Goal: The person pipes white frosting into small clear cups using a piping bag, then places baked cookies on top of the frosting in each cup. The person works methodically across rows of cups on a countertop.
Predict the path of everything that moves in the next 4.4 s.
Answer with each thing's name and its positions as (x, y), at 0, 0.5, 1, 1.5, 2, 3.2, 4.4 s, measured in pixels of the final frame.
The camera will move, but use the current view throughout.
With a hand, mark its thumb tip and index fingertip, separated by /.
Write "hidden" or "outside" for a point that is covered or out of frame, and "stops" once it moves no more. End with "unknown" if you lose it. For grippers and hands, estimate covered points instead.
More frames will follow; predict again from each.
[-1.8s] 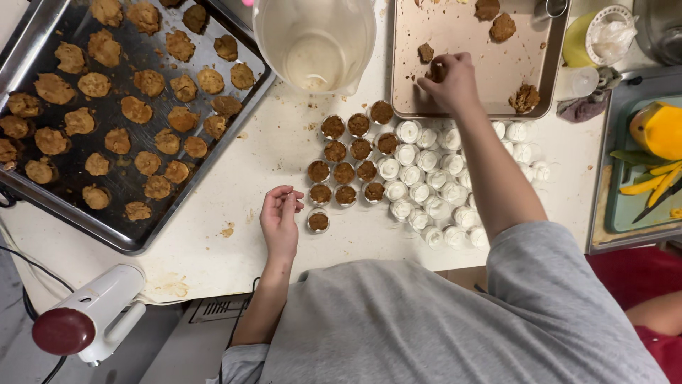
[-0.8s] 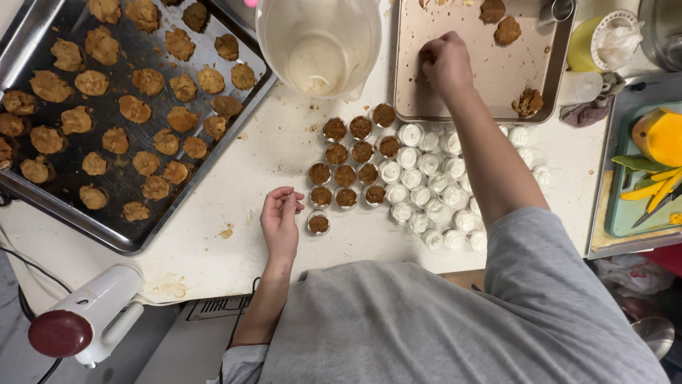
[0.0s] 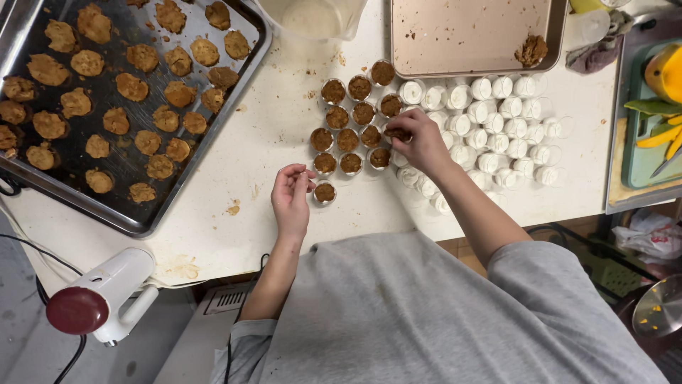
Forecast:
broken brown cookie: (399, 133) (398, 132) (397, 131) (392, 131) (387, 128) (382, 123) (382, 123)
left hand: (304, 174)/(304, 168) (303, 174)/(303, 168) (302, 173)/(303, 167) (303, 173)/(304, 166) (303, 171)/(303, 165) (289, 161)/(289, 155) (307, 166)/(308, 160)
right hand: (393, 139)/(389, 127) (396, 140)/(395, 124) (398, 141)/(397, 128) (399, 140)/(395, 134) (397, 147)/(391, 139) outside (400, 149)/(399, 134)

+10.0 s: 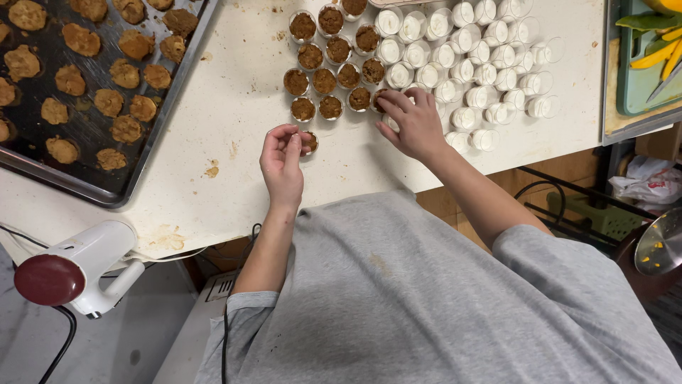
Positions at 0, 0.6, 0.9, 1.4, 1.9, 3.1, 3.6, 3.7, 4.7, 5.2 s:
round brown cookie: (380, 101) (377, 103) (376, 104) (386, 115) (382, 114) (380, 113) (381, 114) (381, 114) (381, 112) (386, 112)
right hand: (378, 125)/(380, 101) (382, 128)/(383, 106) (389, 121)/(390, 105) (411, 118)/(410, 111) (394, 130)/(396, 124) (385, 117)/(385, 111) (384, 116)/(384, 112) (387, 119)/(388, 115) (382, 115)/(387, 114) (434, 43)/(438, 45)

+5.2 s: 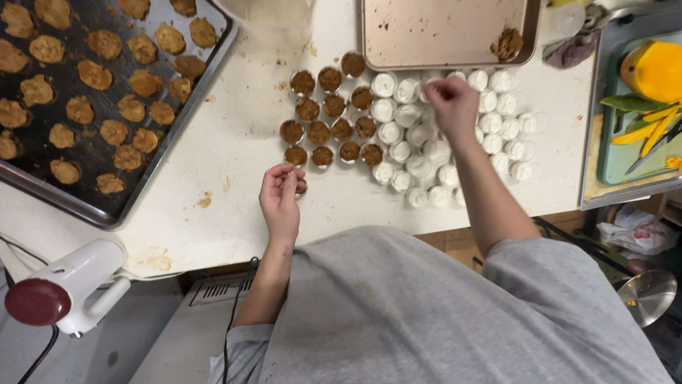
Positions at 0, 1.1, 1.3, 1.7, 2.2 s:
round brown cookie: hidden outside outside (433, 50) (391, 111)
right hand: (424, 90)/(428, 92) outside outside (434, 54)/(431, 47) (393, 113)/(399, 107)

